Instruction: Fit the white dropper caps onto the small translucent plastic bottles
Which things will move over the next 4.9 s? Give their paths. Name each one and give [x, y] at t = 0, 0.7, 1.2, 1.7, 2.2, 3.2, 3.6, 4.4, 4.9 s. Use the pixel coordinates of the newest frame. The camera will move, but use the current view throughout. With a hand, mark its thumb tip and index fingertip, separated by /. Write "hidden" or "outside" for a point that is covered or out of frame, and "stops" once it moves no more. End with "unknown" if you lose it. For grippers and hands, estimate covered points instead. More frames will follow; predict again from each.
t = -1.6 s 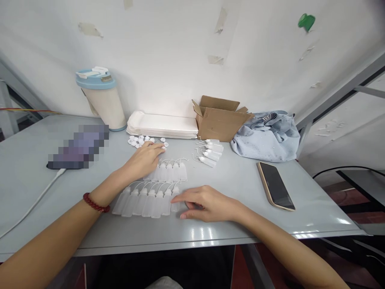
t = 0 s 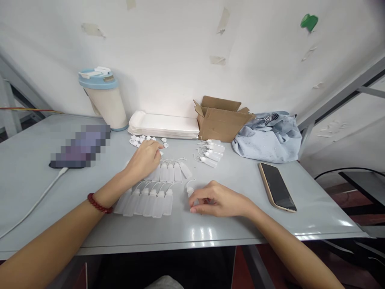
small translucent plastic bottle: [192, 197] [199, 173] [195, 179] [194, 180] [194, 178] [200, 175] [197, 175] [197, 175] [197, 178]
white dropper cap: [161, 153] [161, 150] [185, 169] [186, 171] stops
left hand: [157, 151]/[163, 149] [162, 152]/[167, 150] [188, 168]/[187, 167] [190, 171]/[191, 172] [191, 169]/[187, 174] [191, 173]/[190, 176] [192, 172]/[185, 180] [192, 173]/[186, 183] [193, 176]/[189, 184]
right hand: [192, 212]/[191, 213] [197, 188]/[199, 190] [199, 188]/[200, 188] [200, 186]/[204, 185] [199, 179]/[202, 180] [202, 170]/[205, 173] [199, 176]/[200, 173] [200, 173]/[195, 176] [198, 175]/[195, 181]

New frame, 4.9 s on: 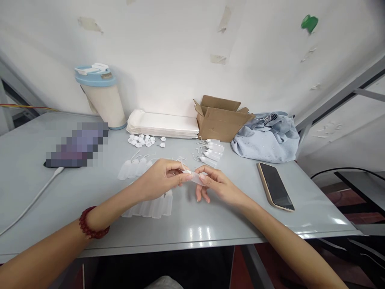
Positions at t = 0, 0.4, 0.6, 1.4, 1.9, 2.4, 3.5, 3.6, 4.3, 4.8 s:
small translucent plastic bottle: [197, 178] [198, 176] [197, 175] [197, 174] [199, 175] [200, 176] [200, 178] [200, 178] [218, 149] [216, 151]
white dropper cap: [187, 173] [187, 172] [187, 172] [187, 173] [189, 176] [191, 178] [192, 179] [192, 179] [209, 145] [208, 148]
left hand: [193, 176]/[189, 184] [192, 175]/[187, 183] [190, 175]/[183, 184] [191, 172]/[187, 185] [192, 179]/[184, 191] [194, 184]/[187, 188] [194, 185]/[186, 186] [194, 185]/[186, 185] [180, 170]/[186, 168] [169, 159]/[174, 157]
right hand: [198, 175]/[195, 181] [196, 177]/[193, 177] [194, 180]/[191, 176] [199, 176]/[193, 177] [199, 176]/[192, 175] [203, 171]/[202, 183] [202, 171]/[204, 184] [202, 172]/[208, 186] [218, 151]/[215, 146] [218, 152]/[216, 146]

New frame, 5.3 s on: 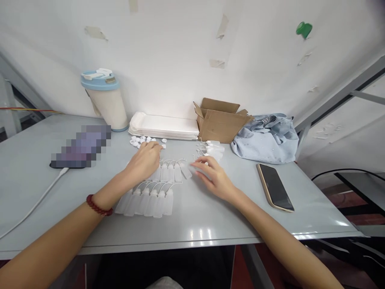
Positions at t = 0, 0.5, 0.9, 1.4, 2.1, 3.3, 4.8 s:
small translucent plastic bottle: [186, 170] [186, 170] [187, 170] [190, 166] [194, 164] [192, 170] [194, 172]
white dropper cap: [164, 146] [162, 147] [162, 147] [160, 147] [183, 164] [183, 167] [185, 171]
left hand: [158, 151]/[162, 149] [166, 153]/[166, 158] [163, 155]/[163, 161] [159, 149]/[164, 149] [187, 164]/[187, 165] [188, 169]/[185, 168] [189, 175]/[187, 180]
right hand: [198, 172]/[190, 166] [192, 180]/[185, 174] [191, 180]/[186, 177] [198, 174]/[192, 174] [202, 170]/[197, 172] [200, 176]/[198, 177] [202, 171]/[202, 174]

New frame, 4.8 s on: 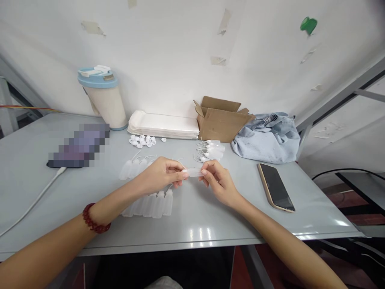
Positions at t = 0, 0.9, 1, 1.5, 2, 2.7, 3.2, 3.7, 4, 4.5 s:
small translucent plastic bottle: [194, 172] [197, 173] [196, 173] [198, 174] [198, 173] [199, 175] [204, 165] [219, 155] [215, 154] [214, 156]
white dropper cap: [185, 172] [188, 172] [188, 172] [191, 174] [191, 173] [192, 175] [195, 164] [210, 149] [207, 153] [206, 156]
left hand: [190, 175]/[188, 180] [193, 171]/[187, 186] [193, 172]/[187, 186] [193, 176]/[186, 186] [195, 171]/[186, 187] [194, 178]/[185, 189] [182, 165]/[180, 171] [156, 155]/[159, 150] [155, 156]/[159, 155] [155, 157]/[158, 157]
right hand: [202, 171]/[202, 173] [198, 177]/[193, 170] [198, 177]/[193, 171] [201, 173]/[195, 176] [200, 173]/[194, 173] [203, 169]/[197, 180] [205, 165]/[199, 165] [216, 154]/[212, 148] [215, 155]/[211, 149] [213, 157]/[210, 151]

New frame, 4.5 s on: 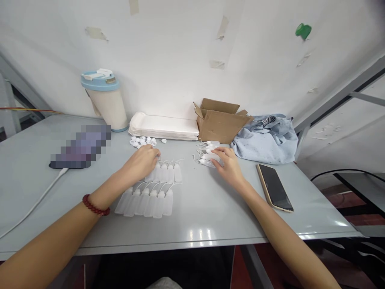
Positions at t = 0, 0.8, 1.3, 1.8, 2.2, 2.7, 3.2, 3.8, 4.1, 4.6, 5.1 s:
small translucent plastic bottle: [178, 173] [178, 173] [179, 172] [182, 171] [187, 167] [193, 164] [191, 170] stops
white dropper cap: hidden hidden hidden [152, 146] [164, 149] [180, 168] [182, 167] [185, 170] stops
left hand: [155, 157]/[159, 158] [149, 150]/[150, 151] [146, 152]/[151, 149] [152, 148]/[152, 144] [168, 151]/[165, 151] [185, 170]/[183, 175] [188, 168]/[189, 169] [190, 173]/[191, 173] [189, 172]/[190, 175] [189, 175]/[187, 178] [189, 169]/[180, 183]
right hand: [212, 158]/[210, 152] [185, 188]/[178, 175] [182, 190]/[177, 176] [183, 188]/[181, 178] [188, 179]/[185, 173] [198, 170]/[197, 171] [196, 175]/[195, 176] [197, 170]/[199, 172] stops

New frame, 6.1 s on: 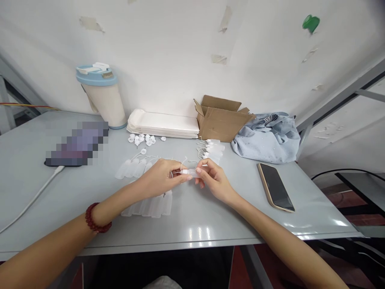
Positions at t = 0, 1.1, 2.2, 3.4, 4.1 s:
right hand: [196, 169]/[199, 172] [197, 169]/[198, 171] [192, 177]/[190, 170] [195, 173]/[191, 173] [194, 174]/[190, 173]

